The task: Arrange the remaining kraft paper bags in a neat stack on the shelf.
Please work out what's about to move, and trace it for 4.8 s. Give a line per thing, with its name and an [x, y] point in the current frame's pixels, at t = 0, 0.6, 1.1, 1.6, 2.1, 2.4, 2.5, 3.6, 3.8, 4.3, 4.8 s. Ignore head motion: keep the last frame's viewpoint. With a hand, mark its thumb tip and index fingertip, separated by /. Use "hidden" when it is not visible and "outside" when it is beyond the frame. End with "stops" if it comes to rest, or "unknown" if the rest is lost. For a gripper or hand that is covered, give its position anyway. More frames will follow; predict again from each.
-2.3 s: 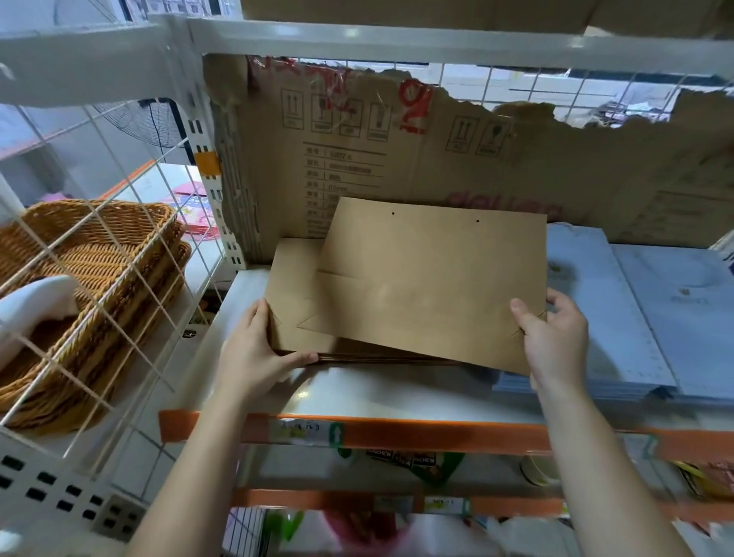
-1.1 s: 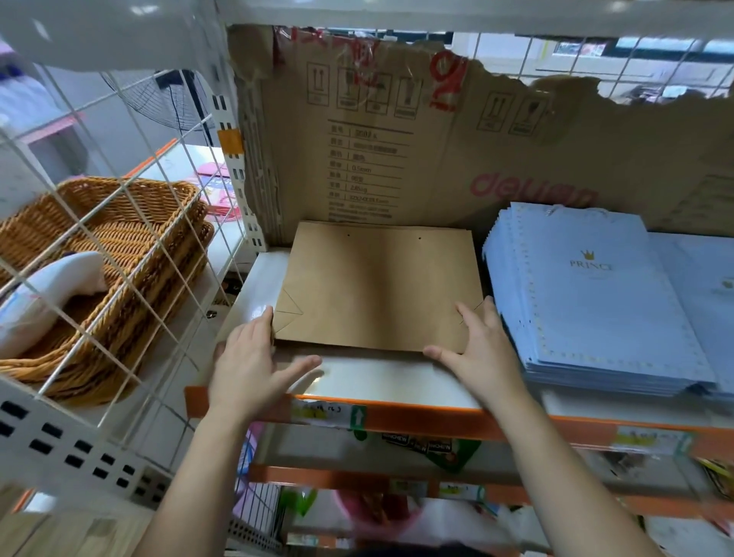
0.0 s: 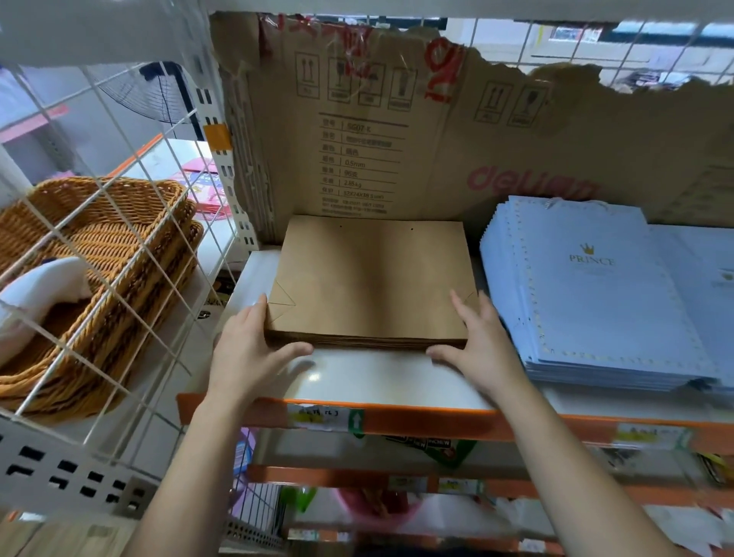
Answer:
large kraft paper bag: [372, 279] [357, 274] [357, 274] hidden hidden hidden hidden hidden hidden hidden hidden
left hand: [314, 344]/[272, 304] [402, 294]/[392, 261] outside outside outside outside outside outside outside outside outside
right hand: [425, 348]/[454, 286] [523, 304]/[526, 264] outside outside outside outside outside outside outside outside outside

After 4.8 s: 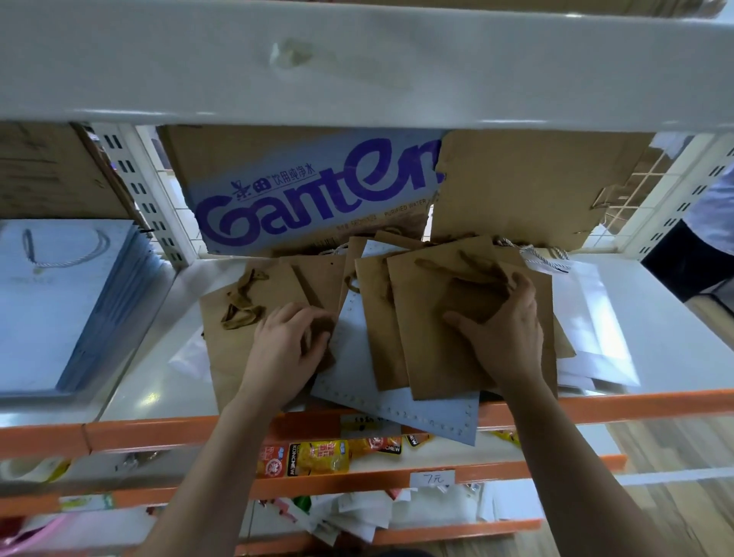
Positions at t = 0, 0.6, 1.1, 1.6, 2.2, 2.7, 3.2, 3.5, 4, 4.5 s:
small kraft bag with ribbon handles: [250, 327] [263, 332] [241, 322] [268, 325] [282, 321] [214, 321] [214, 314] [211, 317] [137, 323] hidden
small kraft bag with ribbon handles: [453, 318] [383, 327] [375, 324] [388, 329] [394, 327] [364, 327] [351, 336] [332, 334] [234, 296] [214, 306]
left hand: [325, 334]/[327, 313] [275, 360]/[214, 348] [210, 326]/[195, 337] [238, 321]/[225, 335] [244, 311]/[234, 321] [209, 326]/[170, 314] [209, 319]/[162, 310] [204, 319]/[160, 309] [115, 369]/[123, 347] [116, 367]/[120, 348]
right hand: [444, 312]/[508, 275] [381, 311]/[421, 289] [375, 307]/[410, 300] [390, 312]/[426, 308] [412, 312]/[434, 307] [379, 320]/[399, 297] [366, 324]/[395, 299] [346, 323]/[382, 292] [250, 291]/[278, 258] [215, 316]/[237, 291]

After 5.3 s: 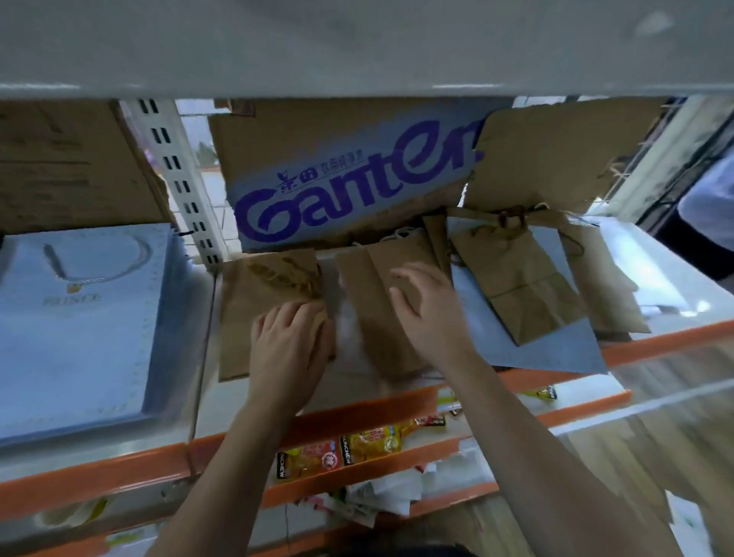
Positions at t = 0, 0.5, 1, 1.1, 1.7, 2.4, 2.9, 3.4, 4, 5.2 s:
small creased kraft bag: [518, 281] [518, 281] [528, 285] [526, 279] [507, 259] [441, 284] [302, 293] [282, 304] [286, 306] [277, 312]
light blue Prince gift bag: [533, 345] [533, 345] [533, 345] [533, 345] [517, 303] [499, 283] [447, 284] [428, 312] [409, 311] [157, 294]
left hand: [327, 324]/[320, 315] [510, 295]/[473, 288] [517, 289]/[475, 291] [511, 283]/[480, 292] [477, 257]/[473, 264] [413, 286]/[384, 286] [270, 290]/[227, 285] [260, 301]/[229, 296] [250, 311]/[231, 307] outside
right hand: [395, 286]/[391, 270] [597, 295]/[591, 284] [638, 296]/[630, 286] [639, 295]/[632, 284] [616, 290]/[620, 273] [586, 271]/[584, 266] [530, 263]/[523, 274] [496, 291]/[491, 301] [483, 291]/[481, 308] [131, 307]/[136, 288]

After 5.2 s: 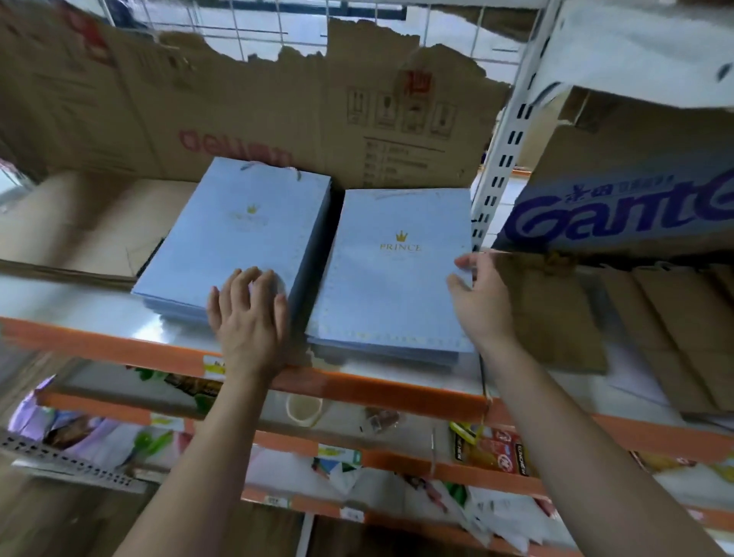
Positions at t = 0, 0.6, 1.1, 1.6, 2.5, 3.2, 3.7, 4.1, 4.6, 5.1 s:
large kraft bag with cord handle: outside outside outside outside outside outside outside [642, 286] [469, 274] [362, 254]
large kraft paper bag: hidden [730, 293] [730, 293] [730, 293] [730, 293] outside outside [651, 259] [376, 312] [161, 293]
left hand: [276, 295]/[267, 283] [273, 295]/[264, 280] [274, 296]/[266, 281] [438, 286]/[428, 263] outside outside outside [632, 282]/[649, 272] [332, 352]/[331, 336] [130, 325]/[129, 312]
right hand: [449, 274]/[457, 260] [409, 310]/[437, 281] [399, 352]/[432, 312] [546, 330]/[555, 311] outside outside outside outside [635, 331]/[642, 323] [446, 293]/[449, 278]

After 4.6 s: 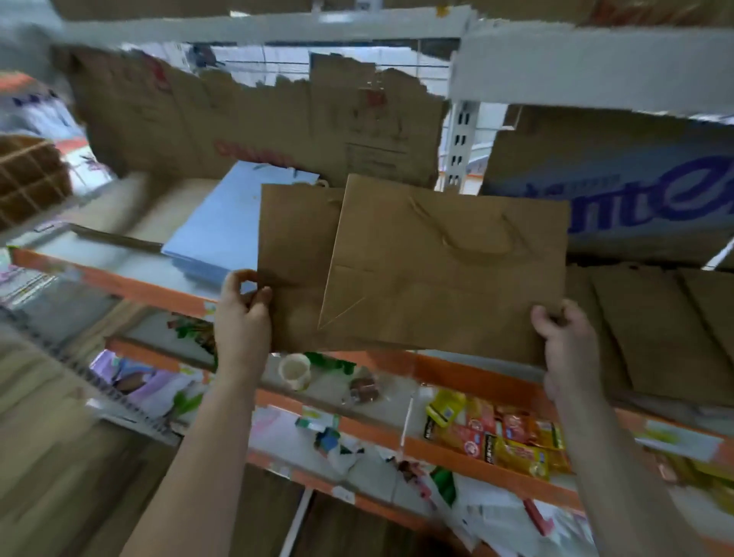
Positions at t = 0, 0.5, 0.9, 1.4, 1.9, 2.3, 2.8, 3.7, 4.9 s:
large kraft bag with cord handle: [445, 270] [290, 240] [225, 188] [169, 164] [155, 173] [134, 169] [91, 195] [86, 197] [82, 192]
large kraft paper bag: [296, 264] [156, 243] [104, 197] [83, 185] [101, 210] [103, 211] [143, 247] [143, 247] hidden
left hand: [264, 293]/[263, 280] [139, 267]/[139, 258] [84, 222]/[85, 213] [63, 194]/[63, 187] [86, 210]/[75, 202] [91, 205]/[85, 199] [42, 218]/[55, 214] [46, 218]/[59, 214] [129, 196]/[142, 183]
right hand: [533, 306]/[532, 296] [375, 265]/[382, 254] [309, 208]/[304, 205] [241, 188]/[238, 183] [208, 200]/[214, 197] [191, 195]/[186, 191] [149, 213]/[172, 198] [124, 248]/[163, 224] [166, 208]/[177, 193]

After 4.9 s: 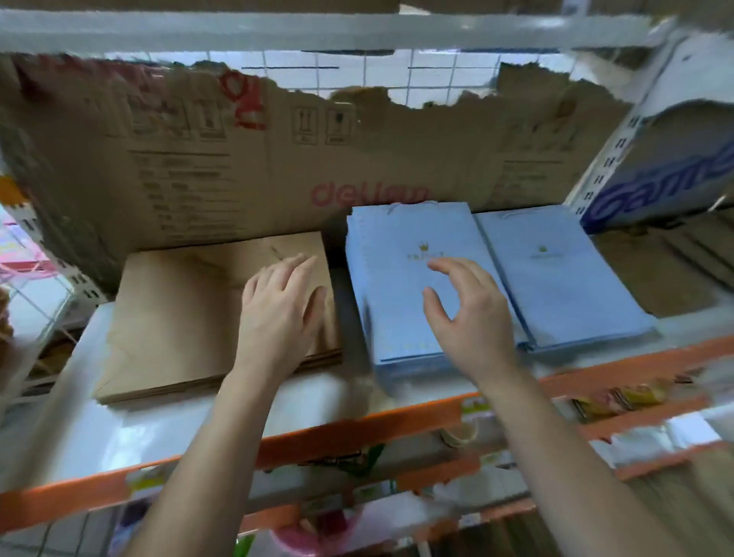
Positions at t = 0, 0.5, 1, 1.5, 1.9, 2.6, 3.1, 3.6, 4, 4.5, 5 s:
large kraft bag with cord handle: hidden outside outside outside outside outside outside outside [670, 273] [551, 293] [427, 251]
large kraft paper bag: hidden outside outside outside outside outside outside outside [732, 366] [539, 425] [324, 362]
left hand: [317, 291]/[311, 266] [644, 303]/[629, 278] outside outside outside outside outside outside outside [597, 473]/[594, 458] [352, 411]/[350, 385]
right hand: [431, 291]/[432, 265] outside outside outside outside outside outside outside outside [679, 283]/[698, 272] [544, 242]/[561, 235]

